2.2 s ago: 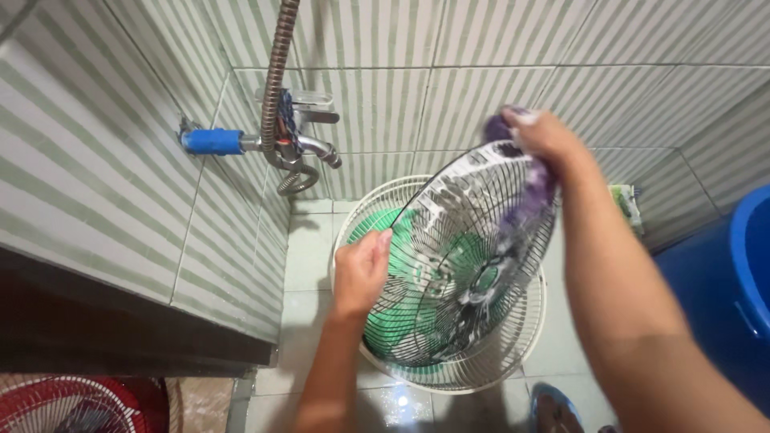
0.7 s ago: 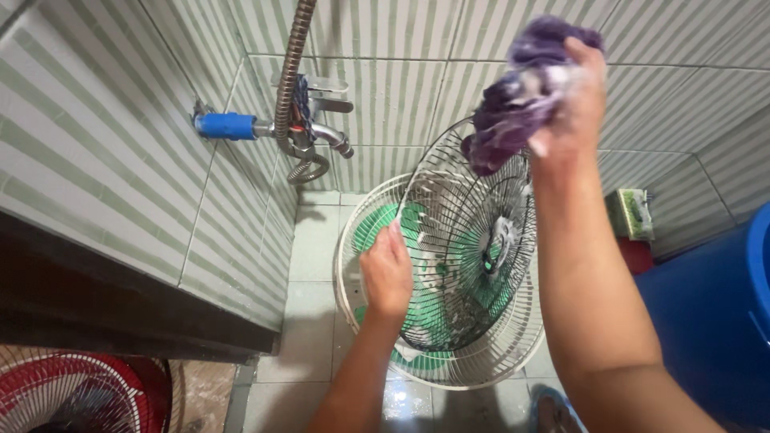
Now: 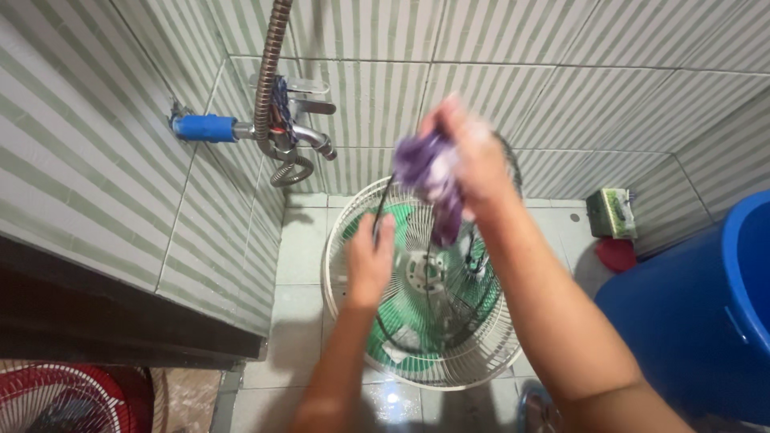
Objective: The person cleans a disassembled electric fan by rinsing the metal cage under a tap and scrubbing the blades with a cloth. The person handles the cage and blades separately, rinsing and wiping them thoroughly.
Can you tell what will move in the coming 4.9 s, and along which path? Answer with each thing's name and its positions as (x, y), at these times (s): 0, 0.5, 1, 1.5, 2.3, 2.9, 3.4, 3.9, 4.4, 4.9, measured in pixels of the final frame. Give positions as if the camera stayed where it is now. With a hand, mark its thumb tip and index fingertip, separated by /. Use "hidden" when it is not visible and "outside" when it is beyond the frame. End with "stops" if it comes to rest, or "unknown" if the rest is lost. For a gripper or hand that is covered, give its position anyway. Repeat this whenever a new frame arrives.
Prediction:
black wire fan grille: (448, 247) (455, 239) (448, 244) (440, 245) (420, 266) (426, 254) (427, 253) (421, 261) (412, 274) (420, 278)
purple cloth: (431, 180) (312, 226) (373, 231) (439, 226) (430, 212) (450, 237) (449, 231) (432, 233) (428, 246) (405, 207)
left hand: (383, 218)/(384, 227) (397, 234)/(408, 236) (376, 229)/(383, 233) (379, 230)/(386, 240) (347, 221)/(357, 226) (352, 223)/(357, 230) (353, 232)/(357, 237) (335, 233)/(346, 245) (321, 241)/(333, 258) (327, 241)/(332, 247)
right hand: (444, 111)/(421, 139) (300, 156)/(289, 185) (348, 194)/(347, 192) (405, 214)/(405, 203) (419, 180)/(412, 175) (418, 232)/(414, 217) (429, 237)/(429, 222) (422, 242)/(418, 227) (437, 249)/(436, 231) (415, 184)/(414, 202)

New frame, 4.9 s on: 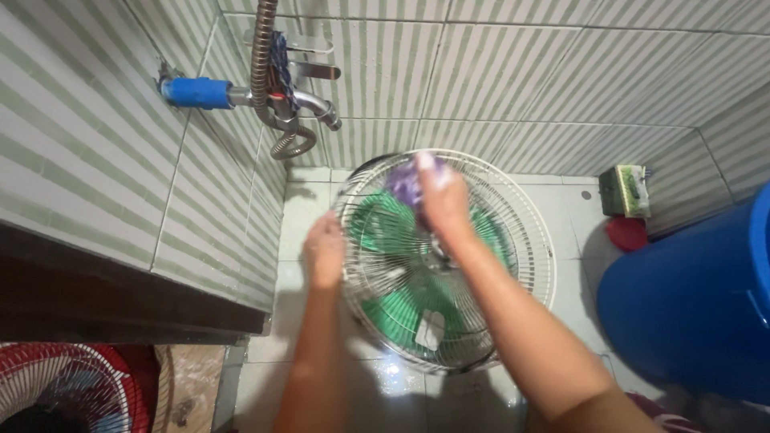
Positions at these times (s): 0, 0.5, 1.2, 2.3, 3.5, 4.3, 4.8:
black wire fan grille: (423, 259) (427, 261) (435, 253) (401, 269) (404, 266) (395, 262) (395, 263)
purple cloth: (411, 185) (482, 162) (484, 139) (398, 222) (467, 203) (462, 204) (455, 200)
left hand: (328, 217)/(333, 224) (350, 201)/(323, 195) (477, 258)/(463, 250) (422, 268)/(419, 267) (435, 259)/(435, 260) (430, 254)/(421, 256) (426, 258)/(424, 257)
right hand: (423, 161)/(420, 180) (494, 126)/(495, 129) (500, 127)/(493, 128) (403, 228)/(405, 203) (462, 210)/(464, 205) (457, 215)/(463, 198) (447, 209)/(450, 197)

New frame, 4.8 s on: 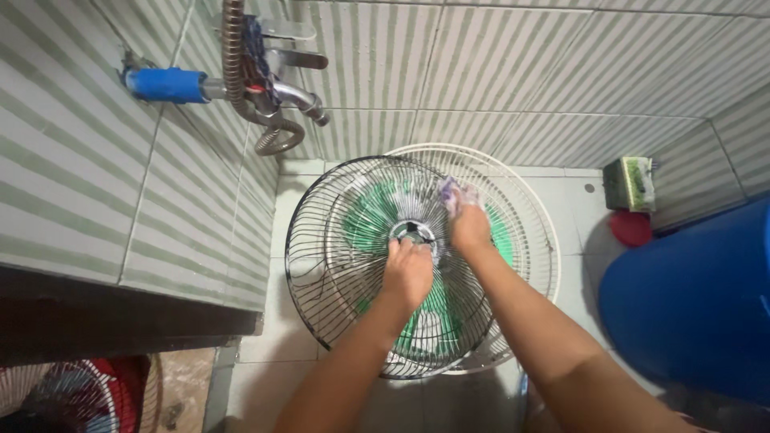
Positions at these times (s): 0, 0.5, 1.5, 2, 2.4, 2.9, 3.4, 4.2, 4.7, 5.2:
black wire fan grille: (392, 265) (395, 263) (366, 277) (357, 274) (357, 274) (357, 274) (372, 252) (365, 256) (356, 263) (358, 252)
purple cloth: (455, 196) (453, 198) (336, 101) (357, 93) (353, 206) (359, 179) (560, 208) (416, 177) (347, 176) (374, 219)
white wire fan grille: (445, 256) (445, 256) (445, 256) (445, 256) (445, 256) (445, 256) (447, 248) (386, 263) stops
left hand: (425, 258)/(423, 256) (429, 257)/(428, 255) (374, 257)/(367, 253) (368, 172)/(374, 176) (329, 191)/(328, 204) (286, 293)/(292, 314) (260, 251)/(280, 272) (254, 253)/(267, 263) (241, 264)/(264, 278) (244, 258)/(267, 268)
right hand: (447, 206)/(450, 193) (447, 206)/(449, 197) (280, 54)/(296, 33) (333, 35)/(332, 33) (351, 174)/(340, 166) (349, 150)/(357, 158) (552, 183)/(553, 198) (402, 184)/(409, 166) (346, 203)/(337, 189) (356, 213)/(372, 198)

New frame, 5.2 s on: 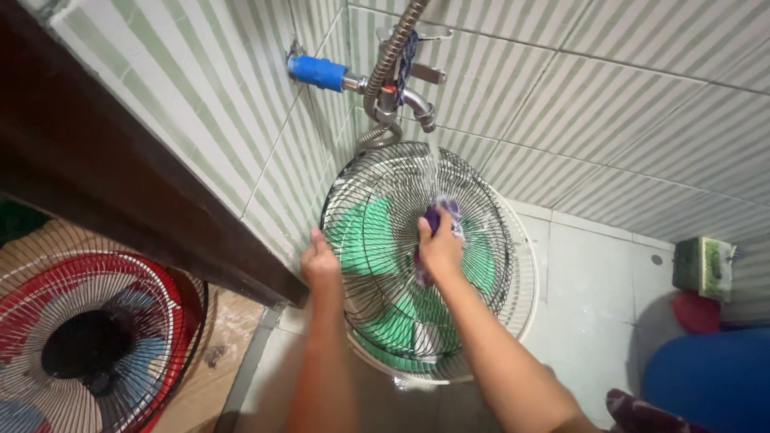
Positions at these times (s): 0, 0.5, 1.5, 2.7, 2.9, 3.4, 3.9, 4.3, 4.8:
black wire fan grille: (419, 253) (443, 252) (434, 266) (438, 251) (441, 243) (434, 270) (436, 263) stops
purple cloth: (438, 229) (467, 223) (458, 213) (463, 206) (436, 158) (447, 238) (479, 221) (487, 218) (469, 199)
left hand: (314, 230)/(328, 246) (302, 199)/(328, 206) (344, 209)/(348, 223) (348, 220)/(354, 234) (344, 215)/(349, 230) (345, 228)/(333, 220) (441, 149)/(441, 165) (455, 279)/(448, 255) (469, 288)/(446, 247)
right hand: (424, 218)/(440, 210) (443, 233)/(466, 200) (435, 227)/(449, 201) (437, 193)/(443, 195) (416, 172)/(427, 163) (459, 199)/(454, 219) (468, 226)/(481, 215) (455, 231)/(459, 219) (447, 221)/(449, 201)

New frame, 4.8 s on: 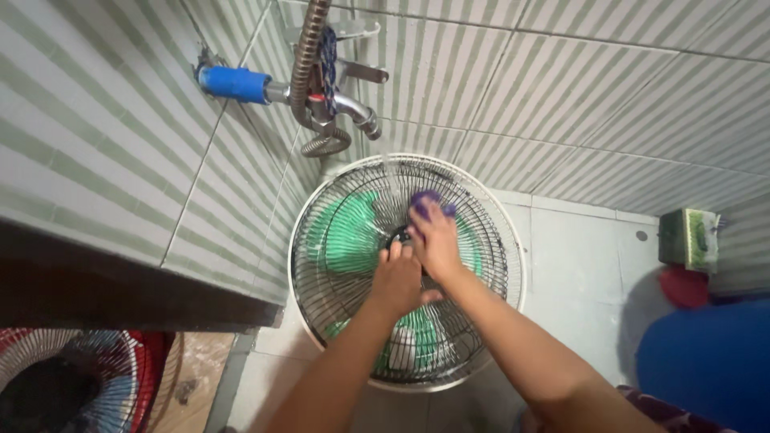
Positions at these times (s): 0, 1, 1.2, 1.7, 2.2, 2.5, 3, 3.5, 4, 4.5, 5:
black wire fan grille: (403, 267) (405, 269) (405, 272) (406, 275) (406, 275) (406, 275) (406, 275) (401, 273) (406, 243) (440, 265) (454, 248)
purple cloth: (426, 206) (457, 251) (494, 244) (526, 309) (483, 347) (414, 408) stops
left hand: (442, 297)/(415, 254) (440, 297)/(422, 257) (446, 298)/(417, 262) (400, 127)/(409, 147) (385, 135)/(393, 127) (393, 154)/(413, 157) (362, 183)/(383, 182) (396, 171)/(409, 182) (398, 208)/(355, 174) (434, 198)/(407, 158) (431, 174)/(390, 142)
right hand: (415, 224)/(415, 202) (447, 244)/(459, 226) (479, 224)/(487, 220) (504, 240)/(516, 250) (503, 232)/(523, 226) (410, 185)/(385, 184) (359, 184)/(352, 199) (378, 256)/(405, 234) (380, 243)/(398, 205) (429, 245)/(445, 231) (456, 240)/(472, 231)

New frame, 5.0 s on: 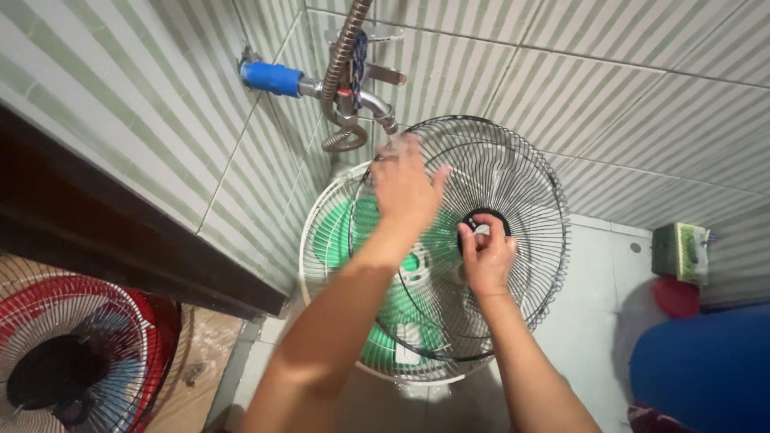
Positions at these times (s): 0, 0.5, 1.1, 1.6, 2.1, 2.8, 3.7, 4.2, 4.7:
black wire fan grille: (460, 238) (470, 235) (446, 262) (447, 280) (449, 264) (435, 241) (418, 244) (453, 251) (443, 244)
left hand: (443, 167)/(407, 138) (363, 169)/(365, 192) (348, 208)/(358, 230) (371, 221)/(379, 249) (346, 216)/(354, 244) (312, 233)/(325, 259) (309, 239)/(324, 262) (413, 215)/(377, 184) (449, 200)/(440, 157)
right hand: (462, 229)/(477, 222) (451, 224)/(485, 212) (436, 202)/(444, 201) (377, 195)/(369, 192) (353, 193)/(369, 190) (370, 181)/(387, 142) (398, 225)/(446, 201) (421, 236)/(437, 215) (449, 225)/(453, 219)

